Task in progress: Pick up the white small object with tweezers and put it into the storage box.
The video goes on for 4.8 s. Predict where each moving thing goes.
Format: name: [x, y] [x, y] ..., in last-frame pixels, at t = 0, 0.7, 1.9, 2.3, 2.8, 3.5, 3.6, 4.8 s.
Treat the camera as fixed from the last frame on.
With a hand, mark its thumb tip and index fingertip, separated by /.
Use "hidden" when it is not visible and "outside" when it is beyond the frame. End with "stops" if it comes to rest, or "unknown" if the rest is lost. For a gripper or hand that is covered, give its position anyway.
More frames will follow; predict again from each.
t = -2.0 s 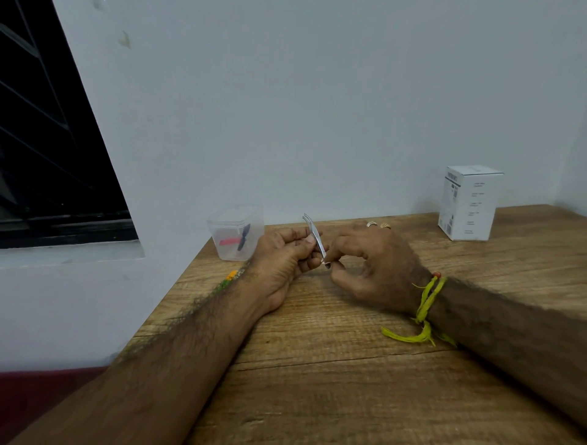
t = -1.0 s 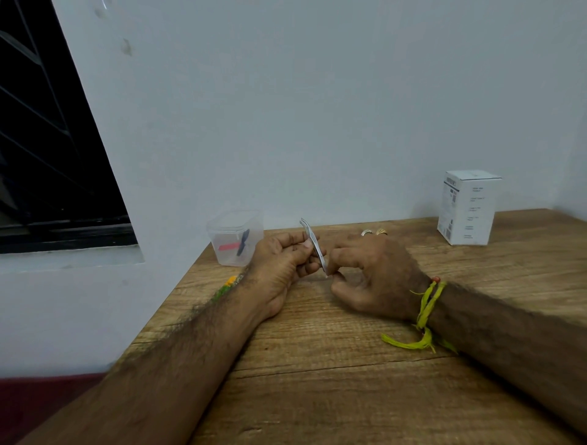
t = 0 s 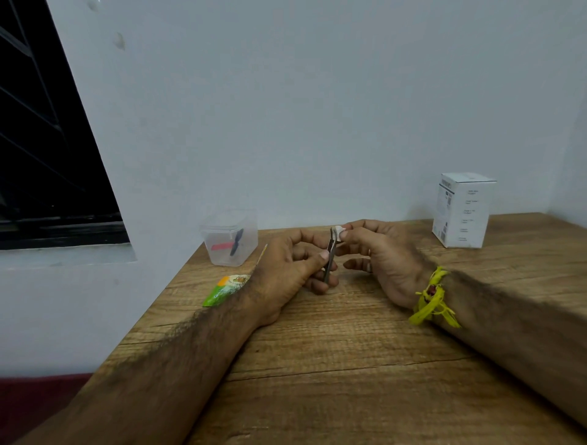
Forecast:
metal tweezers: [330, 254] [328, 250] [329, 253] [326, 252] [326, 250] [328, 246] [327, 245] [322, 244]
small white wad: [338, 233] [335, 239] [335, 234] [332, 239] [329, 241] [334, 239] [332, 240] [342, 232]
left hand: [328, 255]/[326, 249] [327, 261]/[325, 254] [327, 262]/[324, 258] [328, 256]/[326, 250] [330, 270]/[319, 248] [333, 267]/[323, 242] [331, 267]/[322, 243] [323, 255]/[324, 244]
right hand: [338, 234]/[338, 234] [334, 240]/[329, 241] [337, 236]/[330, 237] [335, 237]/[328, 240] [331, 242]/[325, 245] [334, 240]/[326, 243] [332, 240]/[323, 243] [341, 234]/[341, 235]

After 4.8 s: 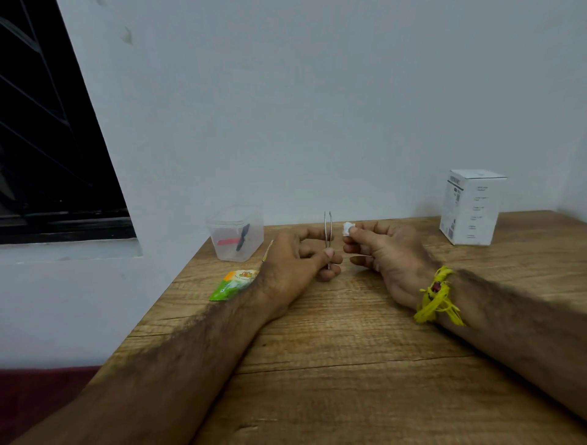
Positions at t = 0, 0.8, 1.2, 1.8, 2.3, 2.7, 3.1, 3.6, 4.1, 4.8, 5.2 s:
metal tweezers: [328, 239] [334, 251] [335, 250] [334, 250] [332, 249] [332, 249] [333, 248] [330, 247] [334, 243] [328, 259] [327, 260]
small white wad: [349, 228] [343, 230] [343, 228] [340, 230] [332, 237] [333, 235] [336, 233] [332, 238] [333, 235] [330, 247] [327, 246]
left hand: [330, 251]/[330, 240] [331, 252]/[342, 257] [331, 251]/[341, 256] [332, 251]/[341, 258] [331, 251]/[339, 254] [332, 249]/[337, 249] [331, 249]/[339, 249] [329, 249]/[335, 250] [331, 253]/[337, 247] [327, 233]/[331, 230] [322, 234]/[318, 237]
right hand: [348, 230]/[347, 231] [341, 230]/[334, 234] [342, 229]/[337, 229] [341, 230]/[336, 230] [336, 235]/[330, 237] [337, 234]/[331, 236] [339, 232]/[334, 234] [335, 235]/[329, 238] [337, 233]/[331, 237] [328, 247]/[323, 250] [327, 249]/[321, 250]

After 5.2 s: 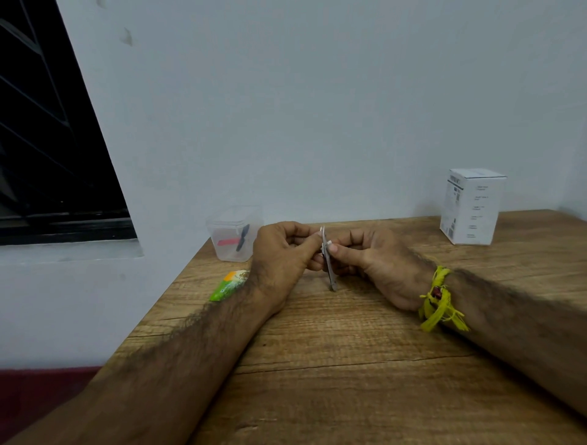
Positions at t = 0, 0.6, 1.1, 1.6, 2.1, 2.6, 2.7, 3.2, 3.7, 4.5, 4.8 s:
metal tweezers: [327, 260] [324, 255] [324, 253] [317, 246] [319, 250] [319, 249] [317, 248] [317, 247] [316, 247] [320, 258] [323, 259]
small white wad: [327, 246] [325, 242] [325, 243] [320, 258] [320, 260] [320, 258] [321, 260] [321, 259] [322, 261] [329, 246] [337, 242]
left hand: [322, 233]/[318, 237] [317, 228]/[314, 232] [318, 229]/[315, 232] [309, 225]/[308, 226] [309, 226]/[308, 226] [309, 226]/[307, 227] [308, 225]/[306, 226] [308, 224]/[306, 224] [306, 225]/[305, 225] [315, 246]/[323, 246] [325, 249]/[319, 239]
right hand: [326, 249]/[321, 250] [324, 245]/[320, 245] [325, 246]/[323, 246] [321, 258]/[322, 261] [321, 258]/[322, 261] [323, 257]/[324, 261] [323, 258]/[324, 262] [324, 258]/[323, 261] [323, 257]/[324, 260] [337, 242]/[335, 246] [342, 240]/[340, 243]

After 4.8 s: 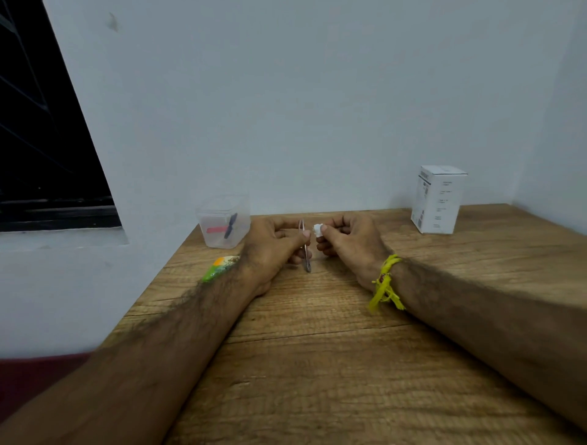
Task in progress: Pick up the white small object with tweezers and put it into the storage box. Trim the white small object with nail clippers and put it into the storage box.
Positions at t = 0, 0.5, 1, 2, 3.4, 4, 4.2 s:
metal tweezers: [305, 246] [249, 177] hidden hidden hidden hidden hidden
small white wad: [318, 230] [313, 219] [293, 218] [314, 221] hidden hidden hidden
nail clippers with yellow lever: hidden [257, 239] [257, 239] hidden [296, 237] [294, 231] [293, 228]
left hand: [308, 236]/[303, 227] [241, 179]/[239, 178] [236, 199]/[212, 186] [257, 232]/[261, 225] [296, 236]/[290, 232] [294, 233]/[288, 229] [287, 228]/[283, 224]
right hand: [323, 228]/[321, 231] [314, 215]/[317, 222] [296, 217]/[299, 223] [317, 223]/[317, 226] [296, 222]/[292, 227] [294, 237]/[289, 230] [292, 237]/[292, 236]

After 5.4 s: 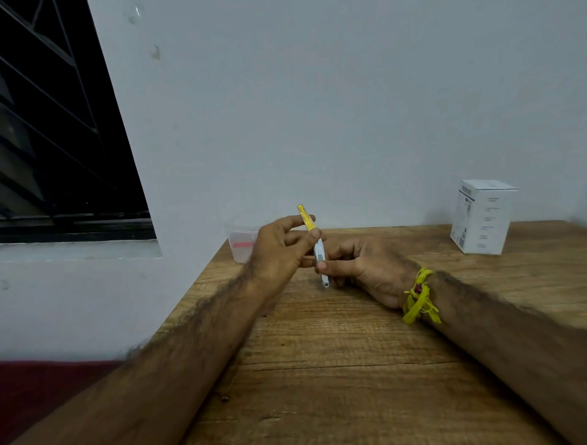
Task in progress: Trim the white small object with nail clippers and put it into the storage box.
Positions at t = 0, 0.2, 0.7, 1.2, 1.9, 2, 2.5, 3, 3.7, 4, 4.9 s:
small white wad: hidden hidden [339, 238] [350, 222] [349, 220] [344, 222] [346, 218] [344, 221] [339, 223] [342, 223] [338, 227]
nail clippers with yellow lever: [317, 245] [314, 241] [319, 249] [340, 256] [345, 262] [344, 264] [347, 264] [347, 266] [346, 267] [347, 267] [342, 262]
left hand: [318, 230]/[314, 220] [313, 225]/[311, 216] [318, 234]/[327, 226] [339, 246]/[341, 238] [349, 256]/[351, 238] [348, 258]/[351, 239] [353, 262]/[350, 242] [353, 264]/[352, 245] [354, 264]/[352, 242] [353, 264]/[353, 242] [346, 259]/[347, 236]
right hand: [318, 270]/[317, 268] [317, 267]/[316, 264] [340, 244]/[341, 232] [354, 225]/[353, 221] [352, 224]/[352, 222] [350, 227]/[347, 226] [355, 223]/[348, 221] [353, 223]/[346, 222] [355, 225]/[347, 222] [355, 225]/[347, 224] [351, 231]/[343, 228]

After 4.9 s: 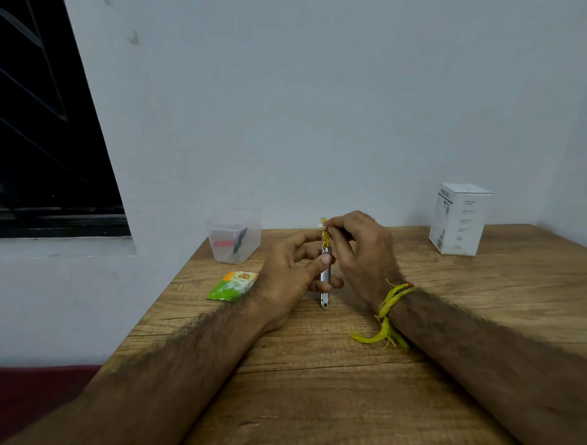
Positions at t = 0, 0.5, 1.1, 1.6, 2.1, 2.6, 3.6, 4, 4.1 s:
small white wad: [322, 227] [319, 228] [318, 232] [320, 236] [324, 239] [320, 243] [319, 243] [320, 241] [322, 237]
right hand: [335, 230]/[327, 228] [334, 231]/[326, 229] [330, 234]/[321, 232] [334, 236]/[326, 235] [336, 240]/[325, 239] [336, 242]/[325, 241] [334, 244]/[326, 244] [328, 243]/[324, 241] [330, 240]/[326, 238]

